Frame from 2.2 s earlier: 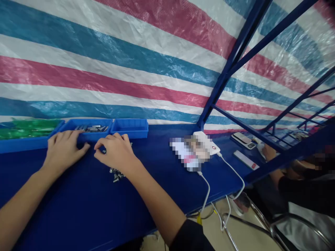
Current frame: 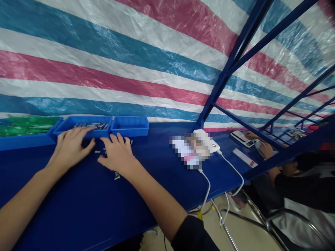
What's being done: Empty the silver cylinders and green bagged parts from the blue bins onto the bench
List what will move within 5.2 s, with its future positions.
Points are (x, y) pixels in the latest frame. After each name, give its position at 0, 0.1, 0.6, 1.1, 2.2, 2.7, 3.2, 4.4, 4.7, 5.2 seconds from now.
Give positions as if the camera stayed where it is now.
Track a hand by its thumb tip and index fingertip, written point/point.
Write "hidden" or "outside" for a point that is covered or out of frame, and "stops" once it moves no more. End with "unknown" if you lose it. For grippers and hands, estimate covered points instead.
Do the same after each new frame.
blue plastic bin: (85, 128) (85, 128) (85, 128) (85, 128) (82, 137) (98, 139) (101, 148) (97, 143) (98, 143) (94, 145)
bunch of silver cylinders: (92, 126) (92, 126) (92, 126) (92, 126) (86, 136) (96, 141) (96, 148) (73, 177) (54, 188) (54, 188)
left hand: (95, 138)/(95, 128) (95, 138)/(96, 127) (85, 138)/(77, 127) (97, 139)/(95, 131) (100, 145)/(94, 144) (108, 158)/(105, 156) (89, 141)/(94, 137) (96, 145)/(96, 138) (78, 142)/(85, 144) (77, 144)/(84, 146)
right hand: (96, 157)/(102, 138) (97, 157)/(102, 139) (96, 158)/(101, 140) (102, 152)/(104, 138) (113, 145)/(116, 131) (118, 133)/(123, 130) (112, 142)/(118, 135) (91, 161)/(95, 149) (93, 160)/(98, 148) (88, 165)/(90, 154)

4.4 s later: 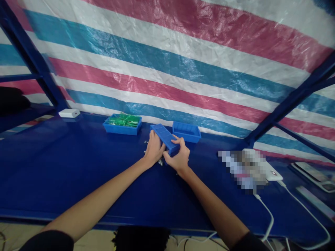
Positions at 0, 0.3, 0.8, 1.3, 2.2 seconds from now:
blue plastic bin: (165, 138) (166, 138) (164, 139) (170, 135) (153, 122)
bunch of silver cylinders: (162, 159) (156, 163) stops
left hand: (166, 140)/(165, 134) (158, 135)/(161, 137) (157, 136)/(159, 138) (162, 137)/(165, 141) (166, 129)/(167, 128)
right hand: (167, 151)/(172, 143) (168, 151)/(173, 143) (166, 153)/(170, 146) (174, 147)/(180, 140) (185, 136)/(185, 128)

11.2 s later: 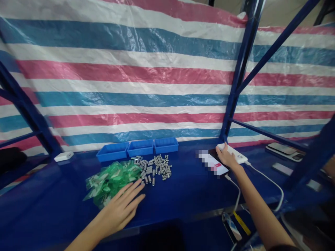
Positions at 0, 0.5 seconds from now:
left hand: (133, 205)/(146, 196) (168, 186)/(168, 171)
right hand: (217, 147)/(226, 143) (165, 179)/(164, 161)

